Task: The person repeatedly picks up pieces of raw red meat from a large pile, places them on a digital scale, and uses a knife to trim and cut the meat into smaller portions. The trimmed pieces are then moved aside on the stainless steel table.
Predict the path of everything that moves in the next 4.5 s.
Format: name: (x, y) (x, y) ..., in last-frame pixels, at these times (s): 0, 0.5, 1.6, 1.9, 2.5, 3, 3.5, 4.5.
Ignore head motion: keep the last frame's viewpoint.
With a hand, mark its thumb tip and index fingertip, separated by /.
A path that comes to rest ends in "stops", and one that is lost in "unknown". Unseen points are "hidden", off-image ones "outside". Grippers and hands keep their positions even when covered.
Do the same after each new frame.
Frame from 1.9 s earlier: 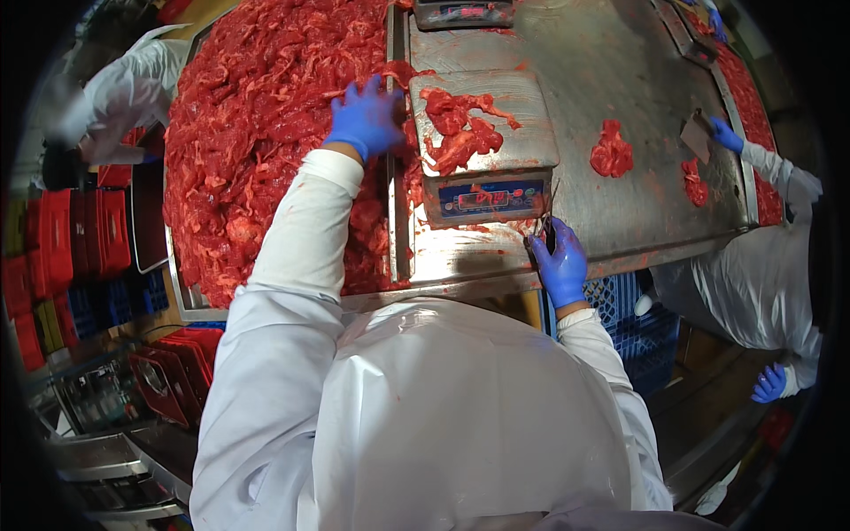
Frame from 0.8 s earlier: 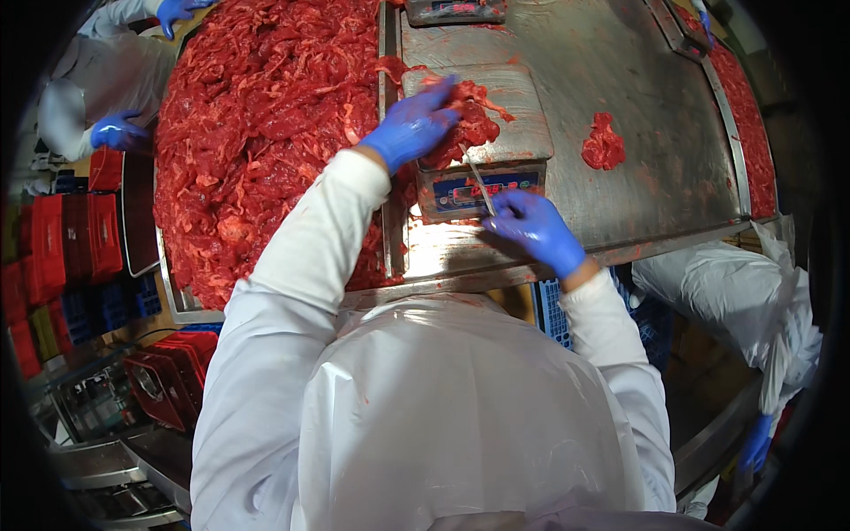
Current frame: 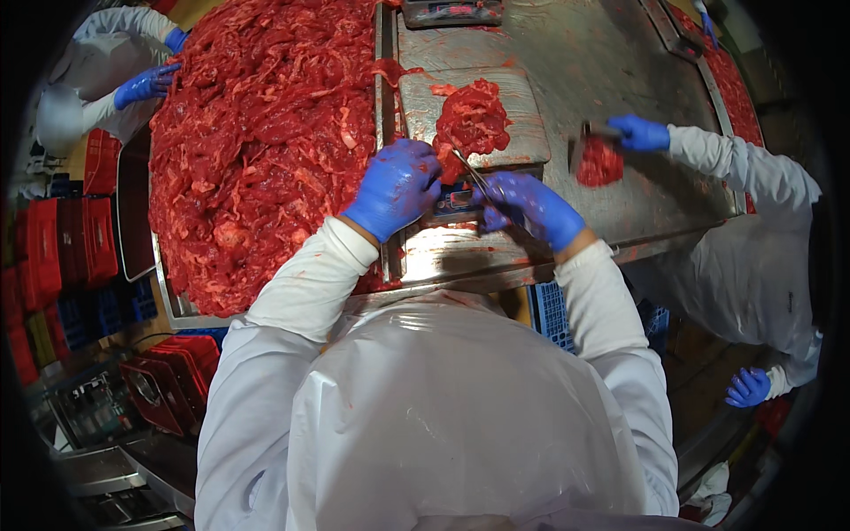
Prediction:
metal scissors: (473, 174) (439, 131) (485, 142) (503, 195) (433, 242) (457, 190) (498, 198) (562, 213)
raw red meat portion: (470, 125) (464, 108) (483, 117) (475, 124) (469, 120) (469, 120) (512, 95) (611, 132)
left hand: (433, 184)/(433, 172) (427, 182)/(426, 173) (469, 169)/(466, 150) (433, 174)/(433, 163) (352, 197)/(352, 186) (405, 202)/(398, 202) (365, 223)/(367, 198) (393, 114)/(382, 92)
right hand: (486, 193)/(477, 198) (444, 147)/(444, 153) (482, 181)/(476, 164) (517, 220)/(508, 215) (454, 259)/(445, 244) (464, 225)/(453, 214) (449, 92)/(463, 68) (542, 233)/(556, 214)

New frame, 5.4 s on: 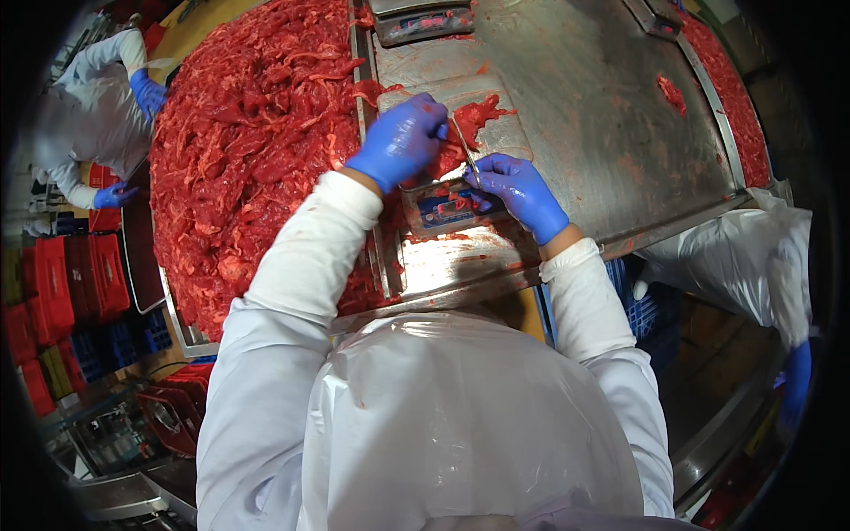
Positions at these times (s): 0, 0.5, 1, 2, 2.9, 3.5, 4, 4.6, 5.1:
metal scissors: (467, 154) (495, 122) (546, 30) (592, 183) (521, 75) (590, 167) (477, 161) (459, 207) (470, 163)
raw red meat portion: (467, 127) (470, 121) (504, 92) (630, 104) (630, 104) (630, 104) (630, 104) hidden hidden
raw red meat portion: hidden hidden hidden (453, 99) (440, 114) (466, 114) stops
left hand: (432, 136)/(435, 130) (452, 132)/(456, 111) (344, 222)/(340, 195) (444, 130)/(447, 110) (398, 150)/(406, 123) (341, 174)/(327, 148) (356, 168)/(351, 152) (353, 204)/(348, 190) (434, 141)/(432, 137)
right hand: (477, 176)/(474, 172) (473, 144)/(489, 111) (525, 74)/(523, 49) (568, 197)/(576, 186) (504, 103)/(512, 92) (578, 177)/(577, 169) (470, 192)/(465, 197) (466, 238)/(462, 229) (479, 196)/(476, 193)

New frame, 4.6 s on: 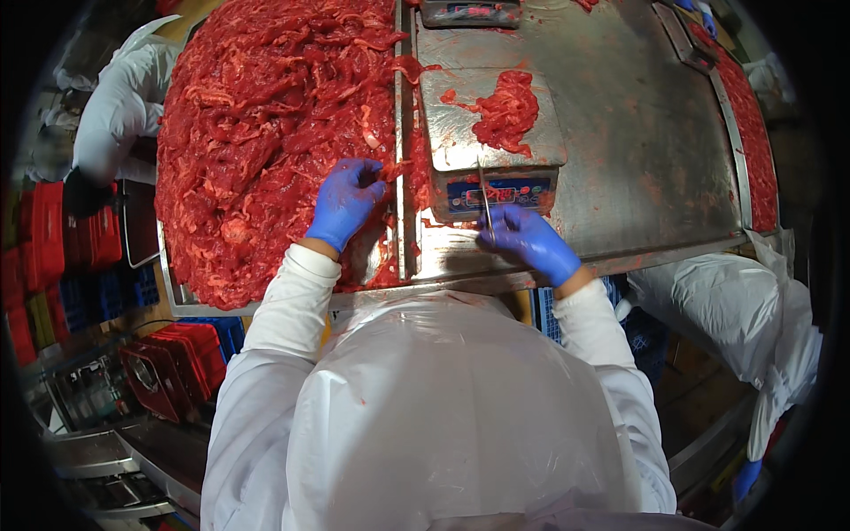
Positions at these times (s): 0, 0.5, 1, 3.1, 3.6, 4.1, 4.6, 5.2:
metal scissors: (485, 202) (504, 160) (499, 167) (612, 165) (597, 204) (514, 152) (478, 192) (519, 93)
raw red meat portion: hidden hidden hidden (523, 132) (523, 132) (512, 127) (505, 130) (506, 105)
left hand: (376, 182)/(372, 166) (470, 132)/(468, 127) (451, 176)/(459, 163) (452, 179)/(457, 171) (395, 177)/(391, 173) (445, 139)/(454, 118) (399, 196)/(396, 185) (488, 154)/(485, 92)
right hand: (488, 233)/(483, 223) (509, 194)/(504, 191) (507, 181)/(495, 185) (587, 189)/(585, 172) (573, 224)/(575, 209) (499, 173)/(500, 163) (471, 234)/(468, 225) (508, 111)/(531, 93)

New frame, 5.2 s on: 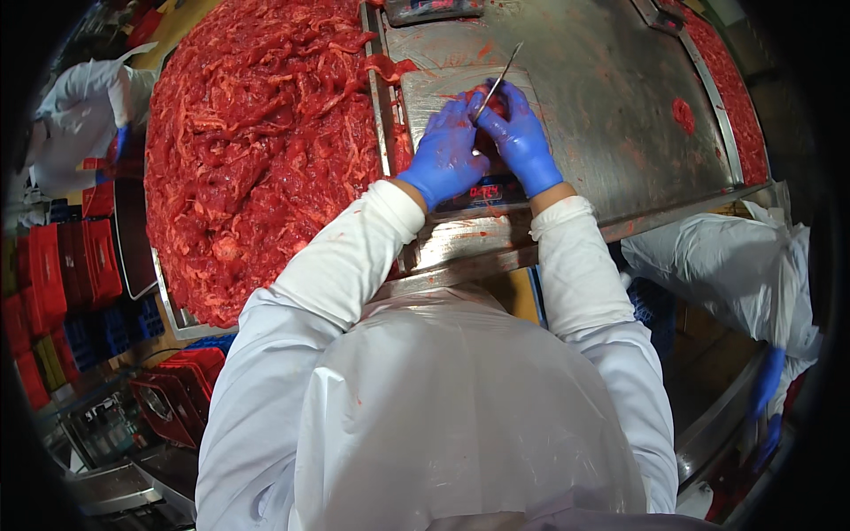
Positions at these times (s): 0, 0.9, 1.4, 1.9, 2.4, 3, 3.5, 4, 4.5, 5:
metal scissors: (494, 88) (472, 173) (487, 151) (503, 128) (572, 145) (537, 207) (535, 202) (456, 173) (433, 129) (540, 175)
raw red meat portion: (483, 101) (473, 121) (474, 121) (484, 110) (588, 89) (588, 89) (588, 89) (588, 89) (588, 89) hidden
raw red meat portion: hidden hidden hidden hidden hidden (512, 105) (475, 103) stops
left hand: (470, 148)/(462, 90) (433, 163)/(430, 153) (351, 180)/(347, 162) (437, 128)/(444, 91) (387, 266)/(385, 245) (481, 130)/(496, 111) (396, 137)/(396, 111) (401, 132)/(396, 113) (397, 211)/(398, 197) (305, 153)/(303, 140)
right hand: (485, 106)/(506, 87) (483, 191)/(474, 196) (471, 258)/(463, 246) (467, 161)/(463, 138) (557, 160)/(568, 147) (531, 221)/(541, 208) (530, 221)/(542, 205) (471, 207)/(472, 194) (437, 138)/(426, 146) (528, 217)/(518, 205)

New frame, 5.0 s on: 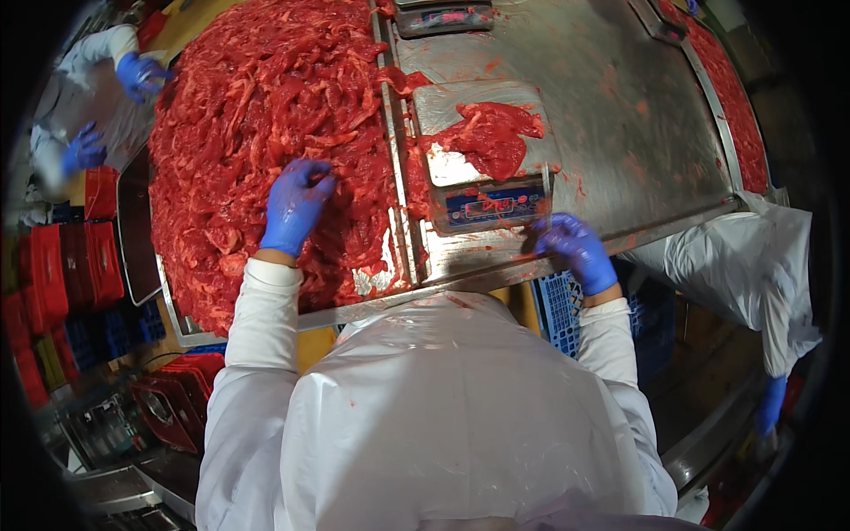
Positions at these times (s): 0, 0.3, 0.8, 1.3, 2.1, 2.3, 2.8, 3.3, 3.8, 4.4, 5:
metal scissors: (549, 206) (491, 158) (477, 161) (466, 138) (511, 158) (538, 178) (530, 149) (521, 119) (487, 208) (490, 196) (470, 164)
raw red meat portion: (489, 137) (497, 133) (496, 128) (495, 120) (500, 122) (491, 121) (493, 114) (520, 107) (498, 116) stops
left hand: (331, 181)/(327, 167) (452, 156)/(448, 150) (442, 167)/(445, 160) (434, 180)/(433, 175) (477, 160)/(474, 150) (439, 153)/(436, 146) (390, 190)/(386, 184) (478, 136)/(493, 94) (406, 206)/(405, 195) (440, 141)/(430, 129) (430, 135)/(423, 130)
right hand: (538, 244)/(528, 233) (496, 192)/(490, 191) (482, 180)/(475, 181) (472, 155)/(462, 161) (525, 190)/(519, 184) (544, 205)/(532, 199) (469, 243)/(461, 235) (513, 148)/(511, 139) (492, 239)/(486, 220) (490, 218)/(481, 215) (486, 183)/(475, 187)

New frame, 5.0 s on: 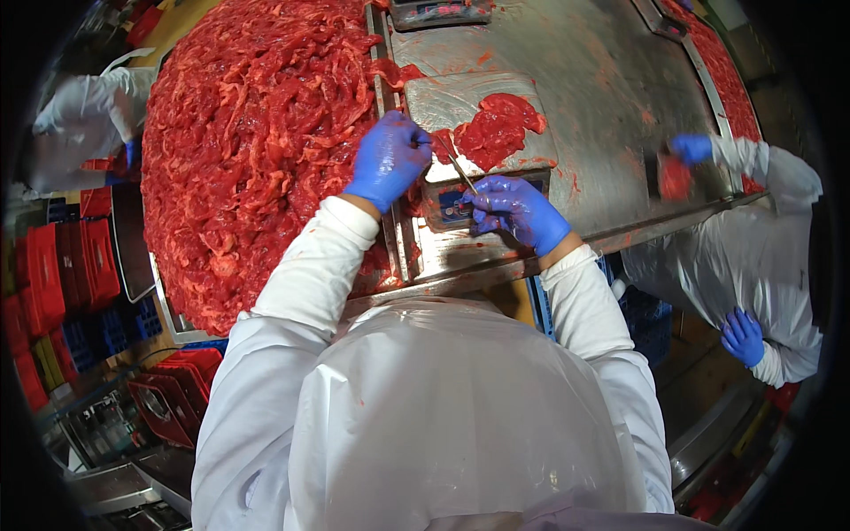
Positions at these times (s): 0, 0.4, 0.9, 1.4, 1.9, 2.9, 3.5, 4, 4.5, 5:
metal scissors: (465, 178) (463, 180) (383, 190) (556, 202) (523, 210) (498, 173) (439, 181) (509, 108) (527, 170) (537, 217)
raw red meat portion: hidden hidden hidden hidden (474, 111) (474, 111) (474, 111) (497, 93) (561, 67) (591, 81)
left hand: (425, 147)/(418, 143) (418, 185)/(417, 173) (346, 213)/(349, 191) (349, 164)/(344, 160) (417, 113)/(412, 84) (352, 232)/(352, 213) (341, 217)/(348, 192) (454, 124)/(465, 84) (339, 213)/(335, 200) (455, 108)/(452, 100)
right hand: (481, 198)/(470, 201) (465, 187)/(455, 189) (409, 223)/(401, 191) (542, 216)/(559, 200) (509, 230)/(518, 212) (511, 187)/(494, 189) (460, 208)/(445, 206) (499, 146)/(499, 140) (510, 91)/(520, 73) (529, 230)/(542, 211)

